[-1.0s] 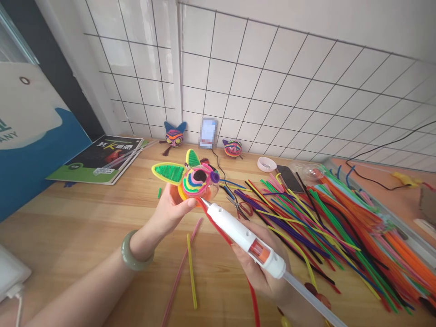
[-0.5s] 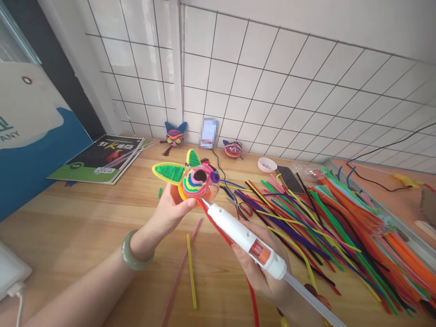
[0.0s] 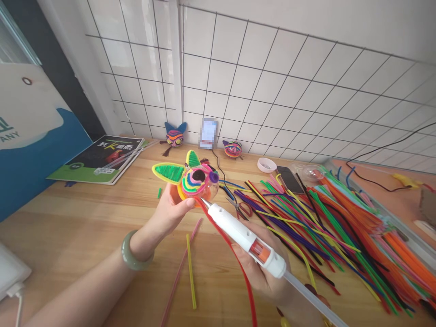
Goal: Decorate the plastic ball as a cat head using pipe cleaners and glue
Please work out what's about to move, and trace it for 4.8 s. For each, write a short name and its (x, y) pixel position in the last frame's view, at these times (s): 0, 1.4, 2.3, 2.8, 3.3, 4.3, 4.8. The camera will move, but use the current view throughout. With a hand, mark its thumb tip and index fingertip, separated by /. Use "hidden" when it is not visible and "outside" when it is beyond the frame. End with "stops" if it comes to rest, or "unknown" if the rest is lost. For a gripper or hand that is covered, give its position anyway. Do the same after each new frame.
plastic ball cat head with green ears: (196, 182) (190, 176) (199, 184) (200, 185) (202, 187) stops
white hot glue gun: (246, 239) (226, 243) stops
long red pipe cleaner: (235, 253) (231, 222) (203, 194) stops
left hand: (196, 198)/(195, 176) (187, 184)/(189, 169) (196, 190)/(200, 180) (197, 190)/(202, 180) (193, 186)/(204, 180) (197, 188)/(205, 185) (200, 190)/(206, 187)

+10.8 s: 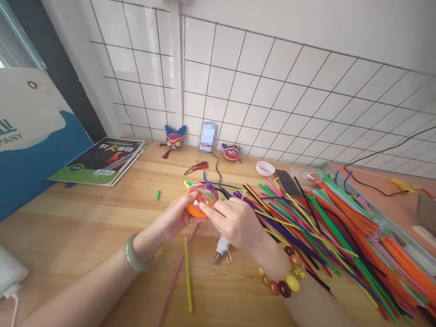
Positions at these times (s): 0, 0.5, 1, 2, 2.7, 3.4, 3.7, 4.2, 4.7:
long red pipe cleaner: (199, 203) (199, 201) (199, 202) (202, 200) (209, 204) (206, 201) stops
right hand: (215, 211)/(202, 205) (216, 210)/(203, 205) (215, 211)/(201, 205) (215, 211)/(202, 205) (218, 207)/(212, 202) (225, 206)/(212, 203) stops

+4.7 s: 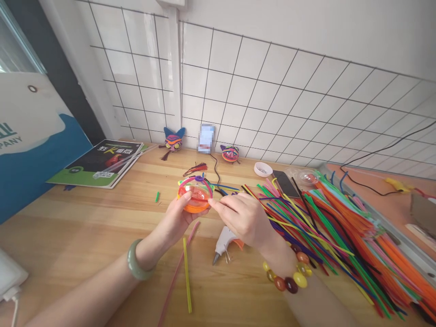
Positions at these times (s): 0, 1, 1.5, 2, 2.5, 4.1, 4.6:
plastic ball cat head with green ears: (195, 194) (191, 191) (181, 181) (188, 188) (190, 192) (181, 183) (183, 184)
white hot glue gun: (226, 237) (226, 237) (226, 237) (228, 235) (258, 222) (244, 201) (228, 214)
long red pipe cleaner: (205, 201) (214, 199) (222, 200) (228, 244) (221, 261) (232, 233) (198, 261)
left hand: (192, 192)/(202, 192) (191, 186)/(196, 190) (177, 179)/(187, 178) (178, 194)/(193, 184) (181, 196)/(195, 186) (178, 182)/(186, 179) (175, 186)/(190, 182)
right hand: (222, 205)/(210, 201) (228, 206)/(220, 203) (259, 233)/(252, 229) (235, 235)/(235, 229) (260, 226)/(253, 227) (238, 204)/(231, 200) unknown

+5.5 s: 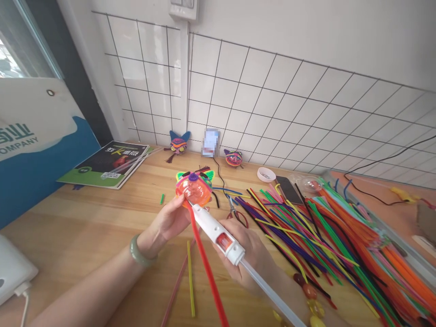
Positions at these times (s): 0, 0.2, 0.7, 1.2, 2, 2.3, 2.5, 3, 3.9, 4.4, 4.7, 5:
white hot glue gun: (218, 234) (217, 235) (216, 237) (216, 238) (216, 239) (216, 239) (218, 239) (216, 239) (252, 216) (232, 233) stops
long red pipe cleaner: (205, 260) (195, 261) (196, 259) (201, 260) (200, 259) (203, 259) (202, 260) (204, 261) (195, 262) (209, 264) (237, 261) (231, 252)
left hand: (186, 194)/(198, 193) (186, 195)/(198, 192) (186, 195)/(196, 193) (186, 196)/(198, 193) (187, 197)/(199, 194) (188, 197)/(200, 193) (187, 196)/(199, 193) (186, 195)/(200, 192) (178, 187)/(193, 181) (185, 191)/(193, 186) (198, 198)/(203, 187) (200, 201)/(204, 187)
right hand: (221, 244)/(213, 227) (219, 242)/(212, 226) (222, 246)/(212, 227) (219, 247)/(212, 230) (221, 247)/(212, 231) (222, 247)/(213, 232) (222, 245)/(215, 232) (221, 247)/(212, 233) (254, 223)/(246, 234) (232, 232)/(245, 241) (226, 217)/(226, 228) (208, 220)/(208, 227)

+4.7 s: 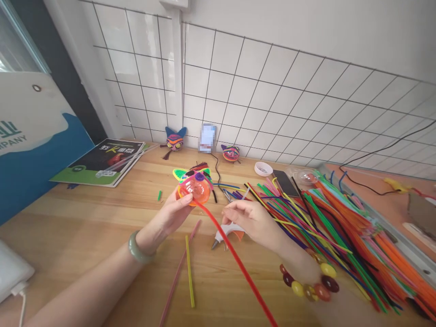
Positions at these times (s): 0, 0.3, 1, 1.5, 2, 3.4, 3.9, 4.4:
long red pipe cleaner: (234, 253) (227, 244) (228, 204) (230, 209) stops
left hand: (194, 193)/(199, 182) (197, 196)/(201, 182) (199, 196)/(206, 186) (200, 196)/(207, 189) (201, 194)/(207, 190) (200, 193)/(208, 192) (200, 192)/(205, 190) unknown
right hand: (223, 211)/(223, 222) (205, 214)/(205, 221) (212, 200)/(212, 206) (211, 200)/(215, 204) stops

